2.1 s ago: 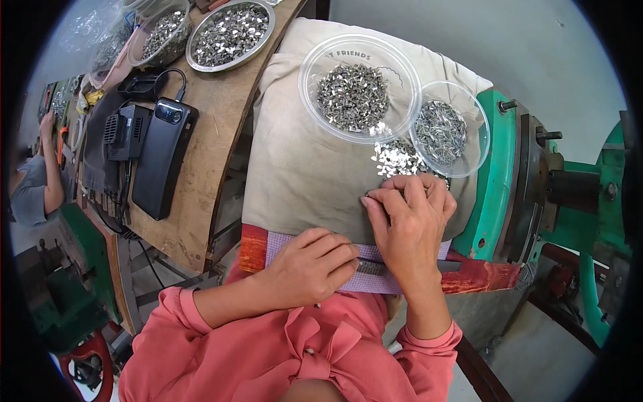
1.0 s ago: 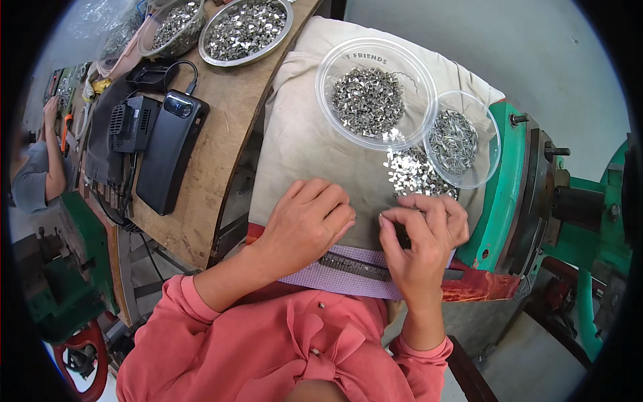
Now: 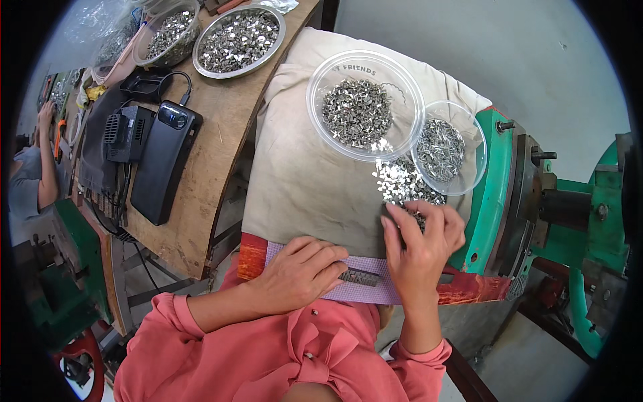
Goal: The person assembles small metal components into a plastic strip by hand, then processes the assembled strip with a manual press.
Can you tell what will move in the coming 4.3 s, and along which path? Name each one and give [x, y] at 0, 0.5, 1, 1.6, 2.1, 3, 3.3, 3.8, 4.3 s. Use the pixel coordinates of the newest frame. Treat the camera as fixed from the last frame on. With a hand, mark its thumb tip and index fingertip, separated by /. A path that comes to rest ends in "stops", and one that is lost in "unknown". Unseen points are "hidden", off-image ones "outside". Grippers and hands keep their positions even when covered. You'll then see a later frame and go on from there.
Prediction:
right hand: [390, 223]/[394, 210] [368, 238]/[373, 235] [372, 268]/[375, 266] [377, 240]/[379, 233] [360, 282]/[362, 275] [387, 223]/[391, 219] [374, 255]/[376, 249] [373, 259]/[378, 257] [364, 283]/[365, 280]

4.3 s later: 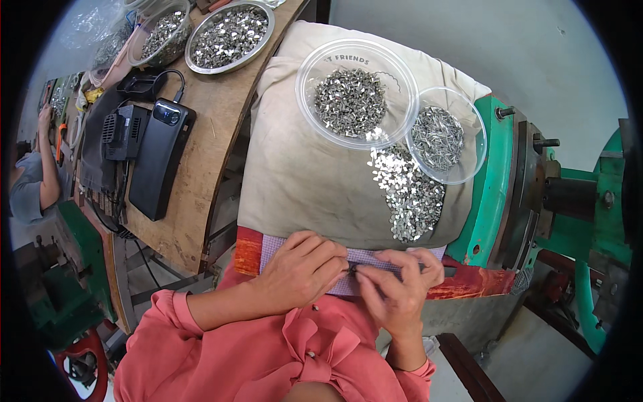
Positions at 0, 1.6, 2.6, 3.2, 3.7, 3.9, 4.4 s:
dark metal link strip: [352, 268] [357, 270] [352, 269] [332, 263] [338, 265] [341, 267] [334, 264]
left hand: [339, 276]/[338, 266] [343, 278]/[345, 268] [340, 277]/[337, 266] [317, 273]/[316, 254] [319, 268]/[318, 261] [322, 268]/[321, 263] [317, 273]/[316, 258]
right hand: [362, 278]/[363, 275] [385, 228]/[389, 225] [366, 282]/[366, 277] [364, 266]/[363, 266] [387, 241]/[389, 234] [375, 239]/[377, 235] [357, 278]/[358, 275]

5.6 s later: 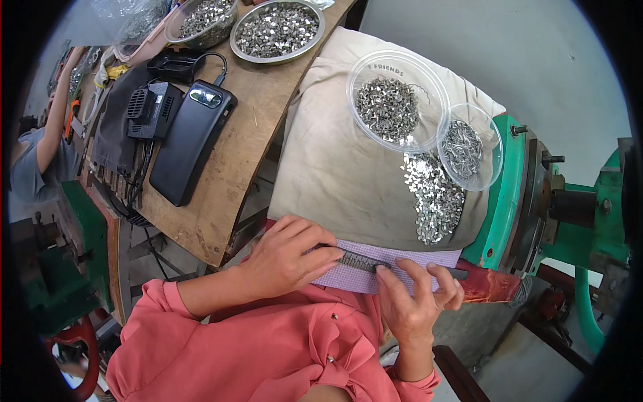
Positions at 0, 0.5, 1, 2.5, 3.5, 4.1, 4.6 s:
dark metal link strip: [355, 260] [356, 262] [354, 259] [359, 247] [364, 249] [361, 246] [371, 246]
pinch of thin metal pins: hidden hidden hidden hidden hidden [444, 134] [456, 140]
left hand: [329, 265]/[336, 254] [328, 264]/[340, 259] [323, 264]/[336, 248] [328, 249]/[336, 233] [335, 245]/[335, 236] [326, 242]/[328, 230] [343, 226]/[351, 218]
right hand: [387, 279]/[384, 275] [399, 286]/[403, 288] [389, 283]/[397, 283] [386, 268]/[394, 257] [453, 149]/[457, 141] [450, 139]/[452, 138] [459, 145]/[458, 142]

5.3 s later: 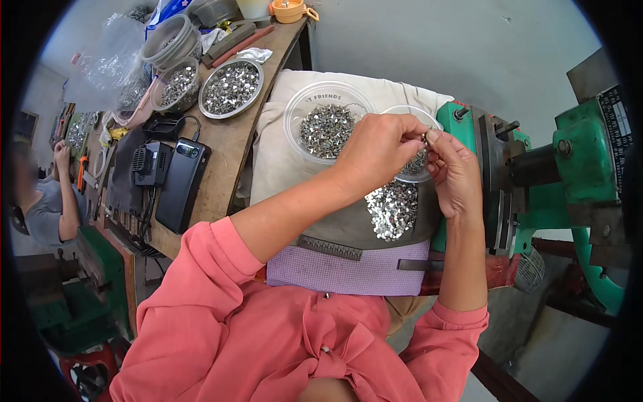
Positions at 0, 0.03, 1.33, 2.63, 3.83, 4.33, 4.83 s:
pinch of thin metal pins: [425, 138] [425, 138] [380, 176] hidden hidden hidden hidden
left hand: [415, 144]/[419, 132] [415, 143]/[419, 132] [363, 189]/[375, 174] [308, 259]/[303, 239] [308, 257]/[304, 247] stops
right hand: [429, 134]/[424, 132] [430, 133]/[424, 132] [418, 165]/[420, 162] [319, 241]/[322, 239] [317, 246]/[322, 240] stops

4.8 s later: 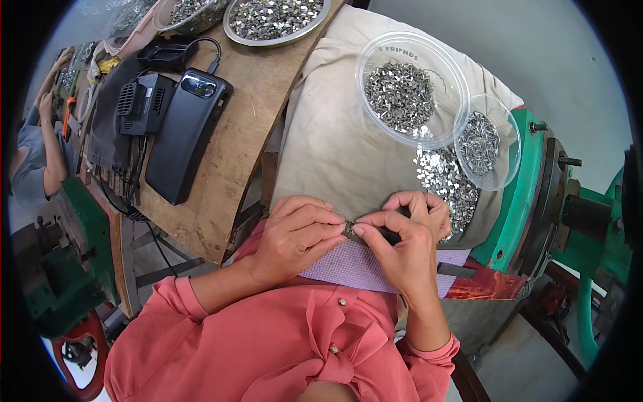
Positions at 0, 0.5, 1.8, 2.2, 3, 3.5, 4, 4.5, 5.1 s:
right hand: [356, 232]/[366, 225] [366, 236]/[372, 226] [380, 241]/[386, 234] [381, 241]/[386, 235] [391, 245]/[397, 240] [388, 243]/[395, 239] [352, 231]/[362, 225] [375, 232]/[379, 225] [367, 233]/[372, 228]

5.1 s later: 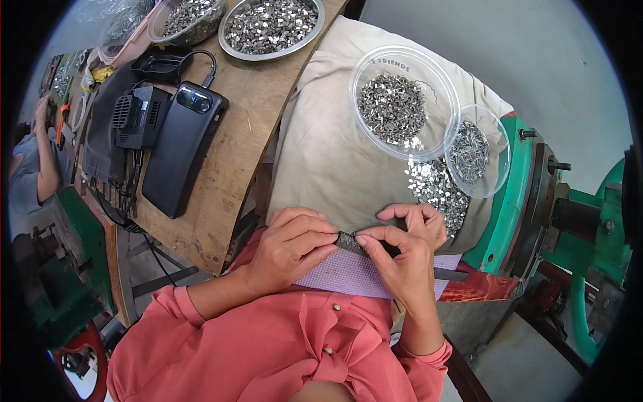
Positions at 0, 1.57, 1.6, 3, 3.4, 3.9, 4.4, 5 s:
dark metal link strip: [356, 245] [378, 249] [380, 248] [371, 258] stops
left hand: [331, 250]/[331, 240] [330, 247]/[335, 230] [330, 244]/[335, 227] [323, 235]/[329, 222] [328, 230]/[337, 219] [356, 226]/[359, 218] [362, 226]/[363, 217] [364, 221]/[364, 214]
right hand: [360, 242]/[365, 237] [388, 266]/[402, 251] [390, 263]/[404, 249] [372, 232]/[375, 224] [407, 222]/[414, 222] [405, 233]/[409, 228] [399, 250]/[402, 245] [387, 256]/[393, 250]

